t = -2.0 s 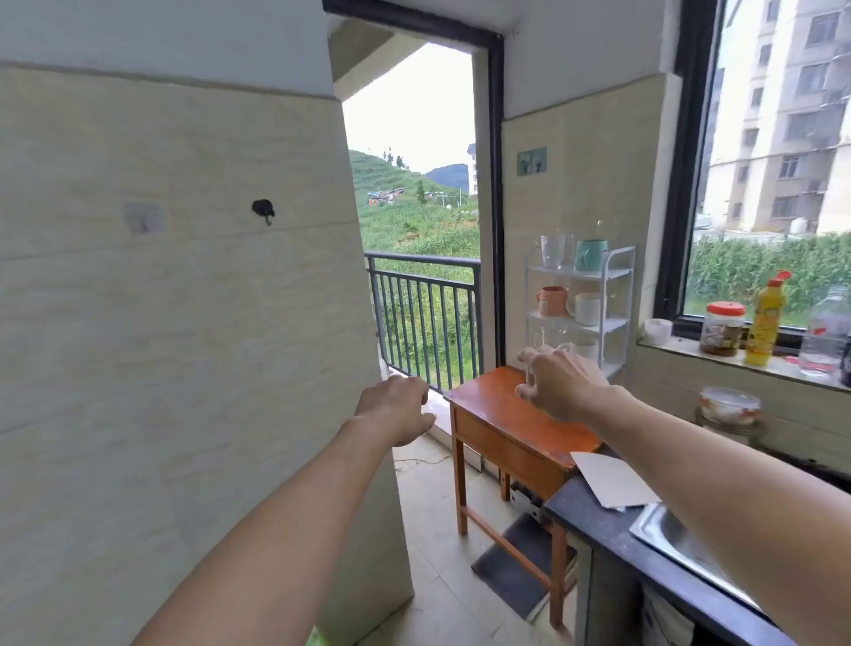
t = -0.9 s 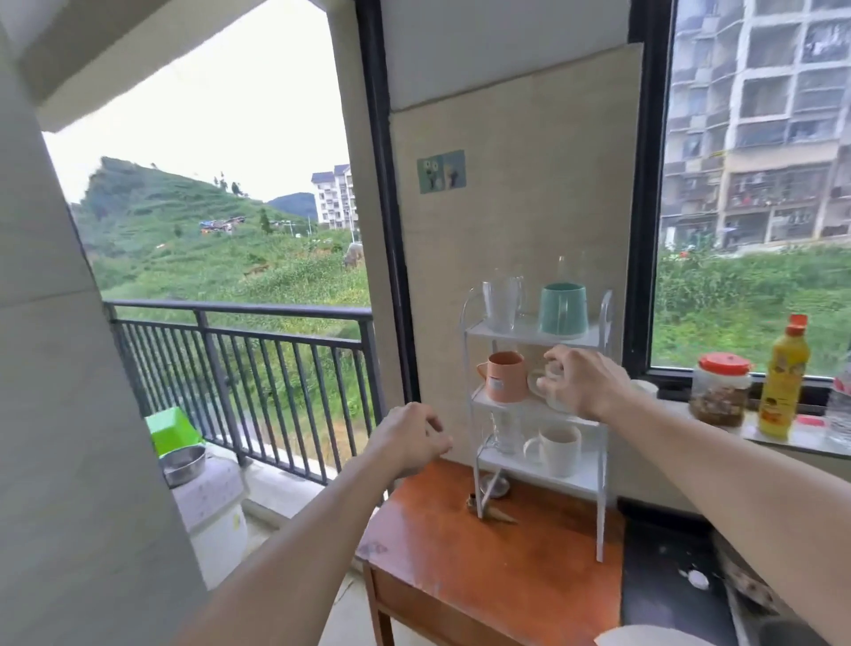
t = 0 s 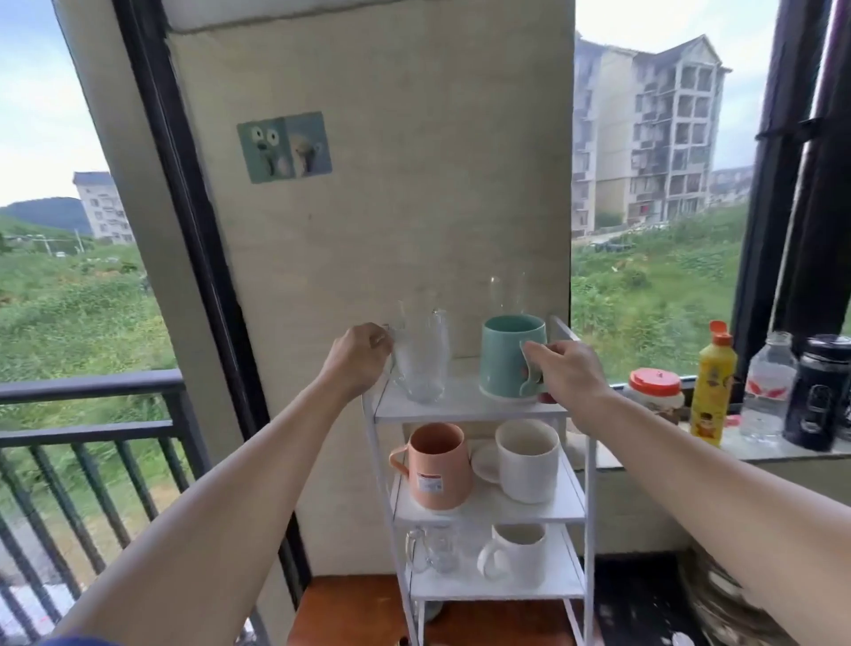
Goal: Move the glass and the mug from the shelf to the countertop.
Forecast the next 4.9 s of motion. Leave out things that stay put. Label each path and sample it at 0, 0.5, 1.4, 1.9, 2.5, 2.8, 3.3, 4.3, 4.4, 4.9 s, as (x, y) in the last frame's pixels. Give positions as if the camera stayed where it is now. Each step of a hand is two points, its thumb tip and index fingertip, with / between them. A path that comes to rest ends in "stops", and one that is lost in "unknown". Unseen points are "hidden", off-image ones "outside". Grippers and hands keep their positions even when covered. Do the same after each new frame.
teal mug: (512, 356) (513, 364) outside hidden hidden hidden hidden hidden hidden hidden
ribbed glass mug: (422, 356) (436, 363) outside hidden hidden hidden hidden hidden hidden hidden
left hand: (384, 340)/(387, 350) (414, 347)/(414, 367) outside unknown

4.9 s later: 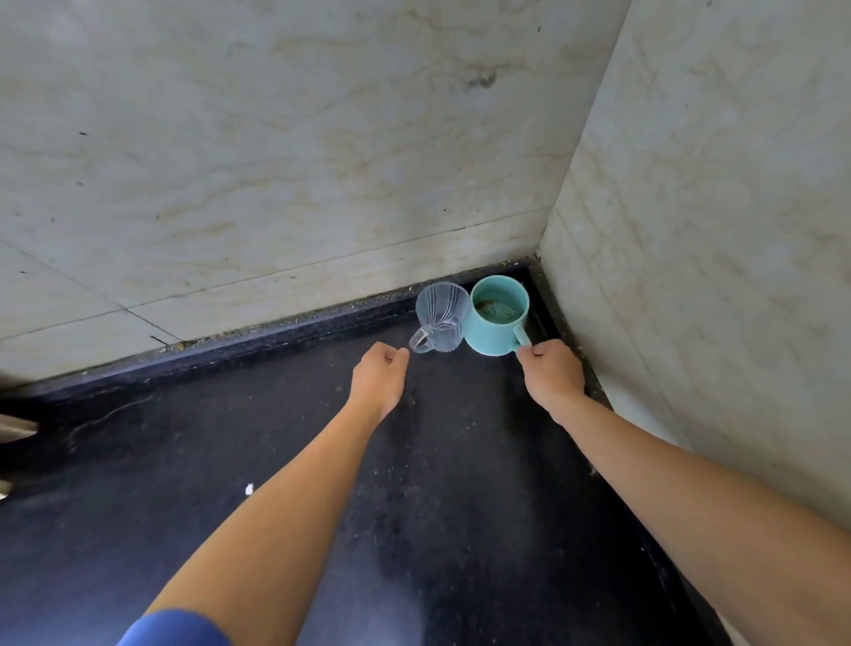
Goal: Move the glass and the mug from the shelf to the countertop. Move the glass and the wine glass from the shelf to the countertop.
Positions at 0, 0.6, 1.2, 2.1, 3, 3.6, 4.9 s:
left hand: (404, 347)/(403, 362) outside unknown
right hand: (521, 346)/(527, 363) outside/(169, 638) unknown

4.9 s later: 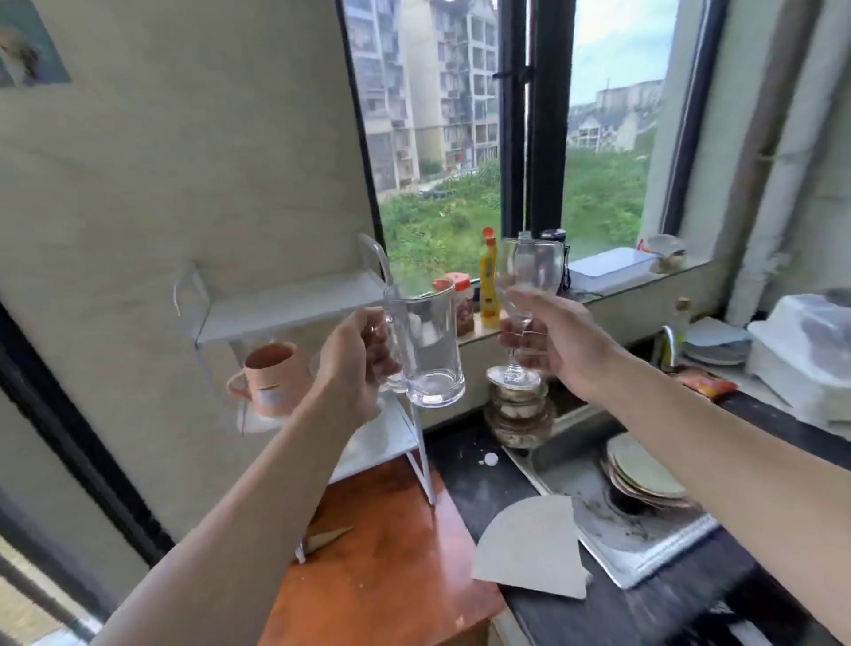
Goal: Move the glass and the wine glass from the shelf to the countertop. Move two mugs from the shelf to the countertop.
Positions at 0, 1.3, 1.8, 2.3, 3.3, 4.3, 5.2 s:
tall clear glass mug: (427, 346) outside hidden hidden outside outside hidden
larger wine glass: (524, 306) hidden hidden hidden outside outside hidden
left hand: (384, 323)/(372, 340) outside outside outside outside outside outside

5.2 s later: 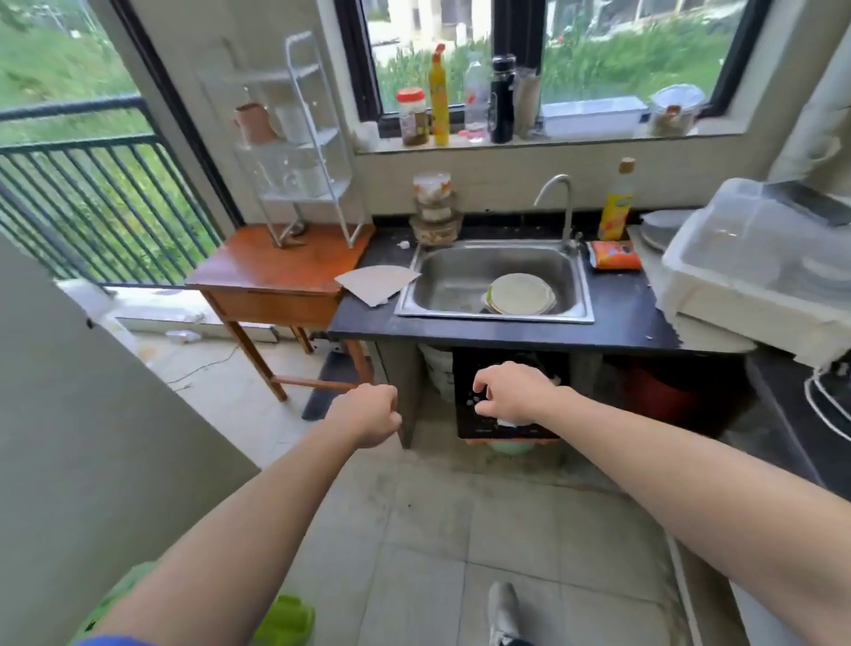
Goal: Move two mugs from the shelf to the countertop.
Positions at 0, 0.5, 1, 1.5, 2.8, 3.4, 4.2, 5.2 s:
pink mug: (254, 124) (254, 124) (254, 124) (254, 124) (259, 129) (249, 127) (317, 195) (695, 531)
white mug with print: (293, 124) (293, 124) (293, 124) (293, 124) (291, 120) (280, 124) (337, 215) outside
left hand: (400, 413)/(395, 413) (246, 298)/(246, 304) (182, 218)/(184, 224) (211, 160)/(214, 163) (237, 119)/(242, 119) (239, 127)/(235, 133) (304, 189)/(300, 187) (680, 483)/(663, 469)
right hand: (474, 404)/(473, 388) (317, 285)/(319, 280) (243, 206)/(249, 201) (251, 145)/(259, 136) (277, 119)/(275, 131) (280, 123)/(274, 131) (336, 210)/(320, 219) outside

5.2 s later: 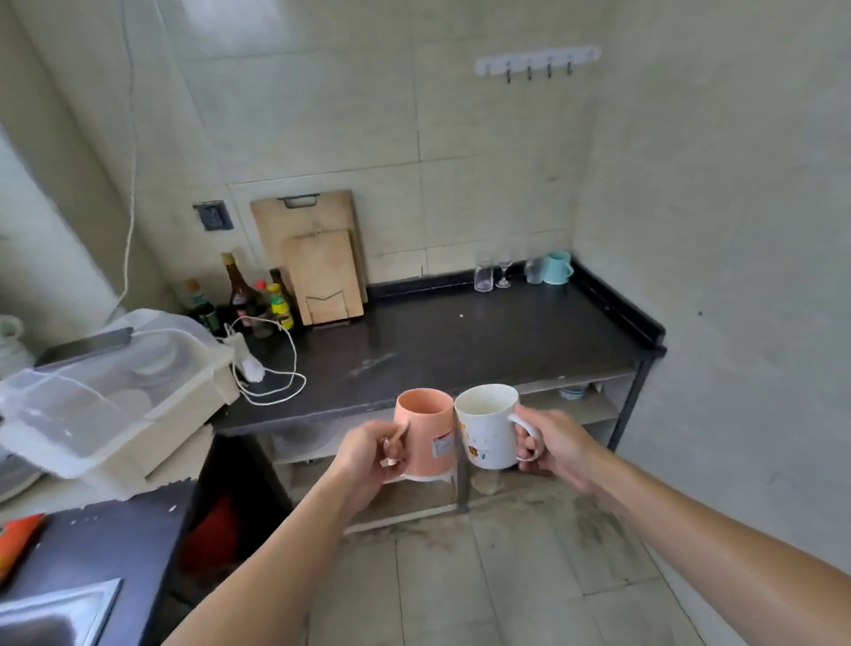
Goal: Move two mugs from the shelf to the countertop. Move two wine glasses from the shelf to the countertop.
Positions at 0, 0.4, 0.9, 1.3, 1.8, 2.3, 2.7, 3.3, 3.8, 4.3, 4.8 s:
pink mug: (424, 433) (480, 336) (523, 288) (536, 276) (545, 277) (551, 281) stops
white mug with print: (488, 426) (528, 331) (561, 275) (569, 265) (572, 271) (579, 279) stops
left hand: (397, 436)/(394, 441) (458, 332)/(455, 333) (509, 284)/(512, 284) (526, 271)/(527, 270) (538, 274)/(537, 275) (543, 281)/(543, 283) (533, 280)/(533, 283) (479, 324)/(475, 330) (444, 589)/(438, 610) outside unknown
right hand: (512, 408)/(527, 440) (550, 322)/(557, 339) (576, 270)/(580, 278) (580, 262)/(581, 269) (580, 270)/(576, 277) (589, 280)/(588, 291) (583, 276)/(584, 278) (499, 300)/(496, 306) (411, 487)/(400, 495) outside unknown

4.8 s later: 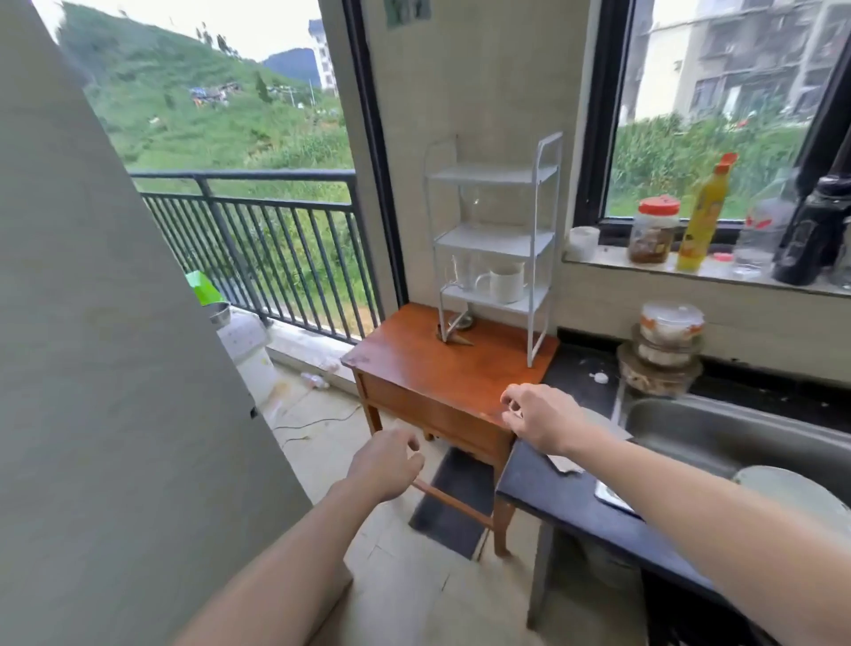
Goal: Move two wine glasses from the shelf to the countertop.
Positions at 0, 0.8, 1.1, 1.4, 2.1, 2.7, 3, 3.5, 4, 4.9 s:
small wine glass: (469, 209) (469, 209) (469, 209) (466, 209) (456, 218) (499, 311) (630, 426) outside hidden hidden
small wine glass: hidden (522, 208) (522, 208) (526, 212) (496, 221) (549, 335) (706, 502) hidden hidden hidden
left hand: (420, 450)/(418, 449) (422, 254)/(425, 259) (457, 226)/(457, 219) (470, 215)/(460, 205) (460, 225)/(458, 214) (506, 309)/(513, 313) (646, 429)/(653, 436) unknown
right hand: (505, 410)/(502, 403) (477, 235)/(485, 228) (507, 220)/(521, 215) (518, 213)/(533, 209) (487, 230)/(497, 220) (542, 325)/(555, 328) (695, 472)/(717, 487) unknown

